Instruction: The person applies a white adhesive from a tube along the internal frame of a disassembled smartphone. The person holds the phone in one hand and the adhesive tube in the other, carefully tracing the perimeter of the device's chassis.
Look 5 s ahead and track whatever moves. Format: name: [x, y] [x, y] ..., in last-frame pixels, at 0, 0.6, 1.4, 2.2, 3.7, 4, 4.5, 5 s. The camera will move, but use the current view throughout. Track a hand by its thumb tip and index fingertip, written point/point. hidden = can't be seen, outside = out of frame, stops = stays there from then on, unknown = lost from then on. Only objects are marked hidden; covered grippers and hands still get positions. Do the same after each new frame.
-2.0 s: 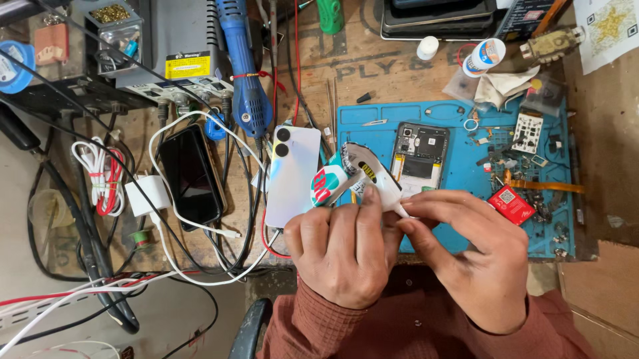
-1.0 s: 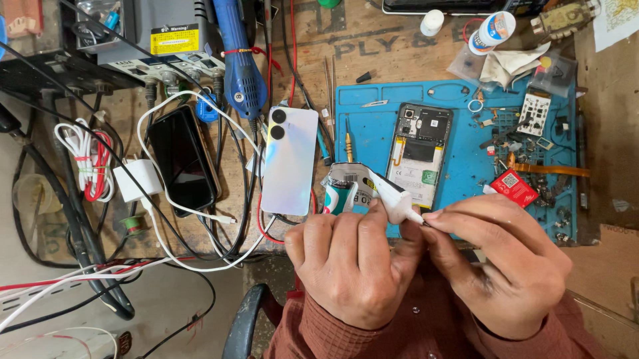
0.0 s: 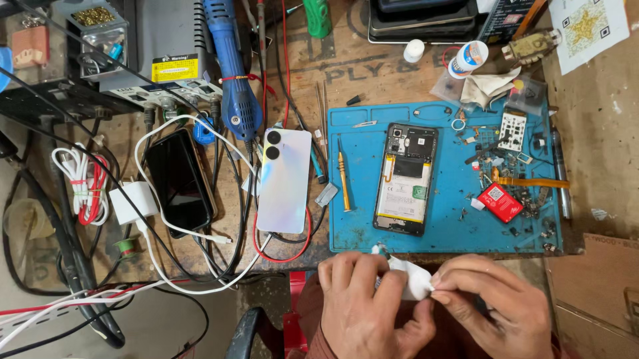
white and teal adhesive tube: [402, 272] [396, 309] [381, 206] [363, 200] [420, 320] [452, 329] [380, 239] [381, 237]
disassembled smartphone with exposed battery: [405, 179] [405, 179] [405, 179] [431, 197] [488, 291] [452, 314] hidden hidden
left hand: [424, 302]/[400, 278] [429, 342]/[415, 278] [417, 232]/[380, 195] [430, 251]/[359, 189] [437, 331]/[426, 311] [427, 348]/[442, 323] [406, 269]/[391, 233] [410, 262]/[395, 229]
right hand: [436, 292]/[444, 280] [453, 291]/[445, 287] [451, 203]/[453, 177] [459, 180]/[418, 170] [557, 282]/[430, 257] [514, 287]/[460, 264] unknown

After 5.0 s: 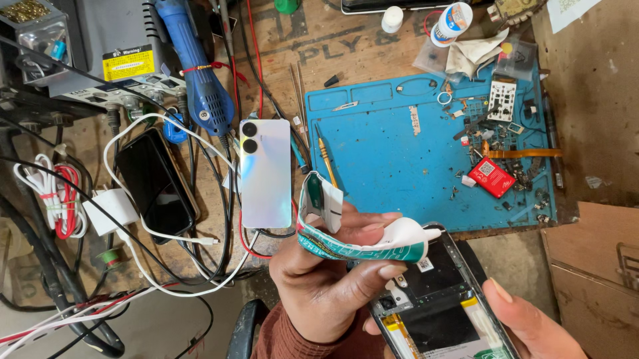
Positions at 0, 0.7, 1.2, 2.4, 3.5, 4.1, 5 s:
white and teal adhesive tube: [361, 246] [360, 245] [355, 254] [351, 243] [340, 193] [387, 208] [398, 210]
disassembled smartphone with exposed battery: hidden hidden hidden [439, 314] [458, 265] [412, 179] [419, 174]
left hand: [394, 273]/[375, 237] [393, 259]/[375, 237] [396, 255]/[376, 235] [392, 244]/[379, 228] [343, 207]/[350, 183] [370, 235]/[382, 186] [430, 259]/[413, 230]

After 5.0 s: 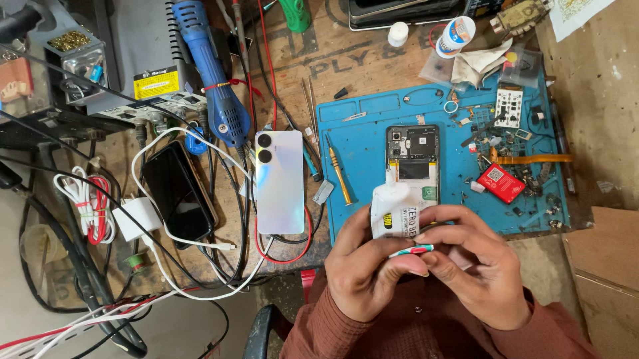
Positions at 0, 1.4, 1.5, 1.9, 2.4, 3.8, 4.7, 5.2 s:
white and teal adhesive tube: [396, 217] [425, 236] [426, 236] [429, 236] [418, 233] [366, 188] [361, 188] [361, 190]
left hand: [426, 264]/[410, 236] [445, 282]/[431, 246] [446, 280]/[429, 246] [434, 273]/[430, 250] [418, 261]/[408, 221] [358, 199]/[367, 193] [352, 198]/[367, 186] [351, 199]/[366, 188]
right hand: [430, 258]/[423, 239] [457, 253]/[425, 223] [466, 253]/[432, 222] [454, 274]/[436, 227] [441, 254]/[425, 237] [436, 211]/[450, 179] [417, 179]/[443, 174] [408, 180]/[427, 182]

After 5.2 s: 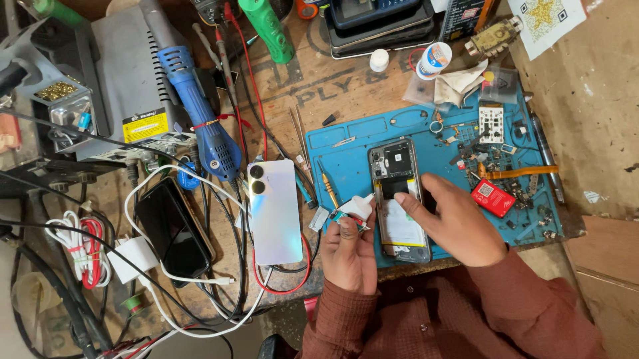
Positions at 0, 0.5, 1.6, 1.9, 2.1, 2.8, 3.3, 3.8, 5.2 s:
white and teal adhesive tube: [353, 209] [341, 256] [383, 300] [372, 299] [370, 294] [358, 285] [358, 286] [368, 290] [374, 297]
disassembled smartphone with exposed battery: [399, 201] [424, 228] [452, 333] [451, 334] [453, 333] [451, 336] [449, 338] stops
left hand: [344, 219]/[358, 207] [325, 276]/[344, 241] [384, 308]/[371, 271] [381, 300]/[356, 272] [380, 294]/[355, 268] [366, 292]/[344, 261] [373, 291]/[344, 262] [383, 293]/[355, 264] [376, 306]/[361, 274]
right hand: [398, 197]/[417, 197] [455, 212]/[415, 197] [516, 325]/[504, 322] [519, 327]/[506, 321] [520, 329]/[507, 322] [525, 336]/[509, 325] [527, 339]/[509, 325] [528, 344]/[509, 327] [530, 346]/[505, 325]

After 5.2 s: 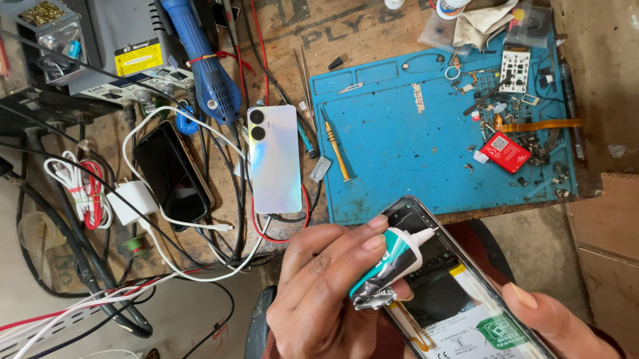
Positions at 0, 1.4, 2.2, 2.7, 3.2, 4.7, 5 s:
white and teal adhesive tube: [388, 264] [403, 287] [396, 286] [397, 286] [406, 295] [410, 307] [415, 311]
left hand: [389, 273]/[378, 238] [425, 290]/[391, 258] [415, 293]/[384, 256] [414, 291]/[384, 258] [423, 294]/[393, 265] [428, 314]/[396, 275] [431, 321]/[399, 281]
right hand: [533, 319]/[510, 297] [512, 298]/[465, 300] [510, 291]/[453, 302] [514, 287]/[454, 302] [510, 287]/[457, 305] [505, 285]/[457, 294] [502, 286]/[444, 293]

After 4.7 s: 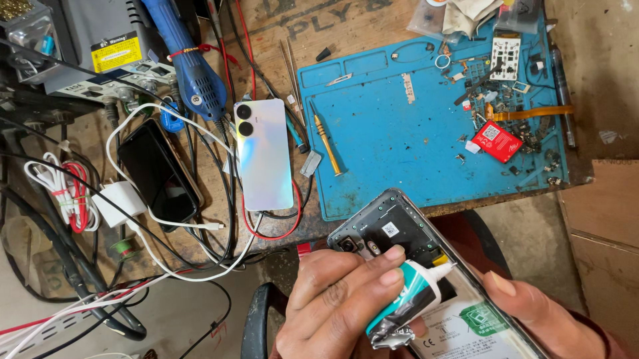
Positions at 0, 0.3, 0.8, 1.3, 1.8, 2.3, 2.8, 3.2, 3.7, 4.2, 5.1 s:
white and teal adhesive tube: [406, 302] [411, 306] [394, 294] [392, 291] [403, 305] [416, 315] [407, 310] [416, 314] [430, 322] [442, 320] [386, 166]
disassembled smartphone with exposed battery: [434, 297] [433, 299] [432, 301] [431, 302] [431, 299] [428, 298] [427, 302] [426, 300] [427, 296] [427, 285] [389, 153]
left hand: [425, 309]/[392, 270] [428, 315]/[395, 276] [413, 290]/[379, 259] [413, 292]/[378, 257] [422, 319]/[389, 273] [424, 328]/[398, 293] [420, 319]/[391, 281] [429, 325]/[399, 285] [434, 330]/[411, 293] [438, 319]/[425, 286] [385, 175]/[381, 150]
right hand: [501, 275]/[453, 285] [498, 276]/[440, 285] [500, 280]/[450, 290] [495, 280]/[439, 292] [493, 275]/[432, 285] [488, 265]/[432, 274] [502, 258]/[434, 270] [511, 256]/[429, 275] [509, 253]/[420, 283] [479, 241]/[401, 278] [420, 126]/[372, 138]

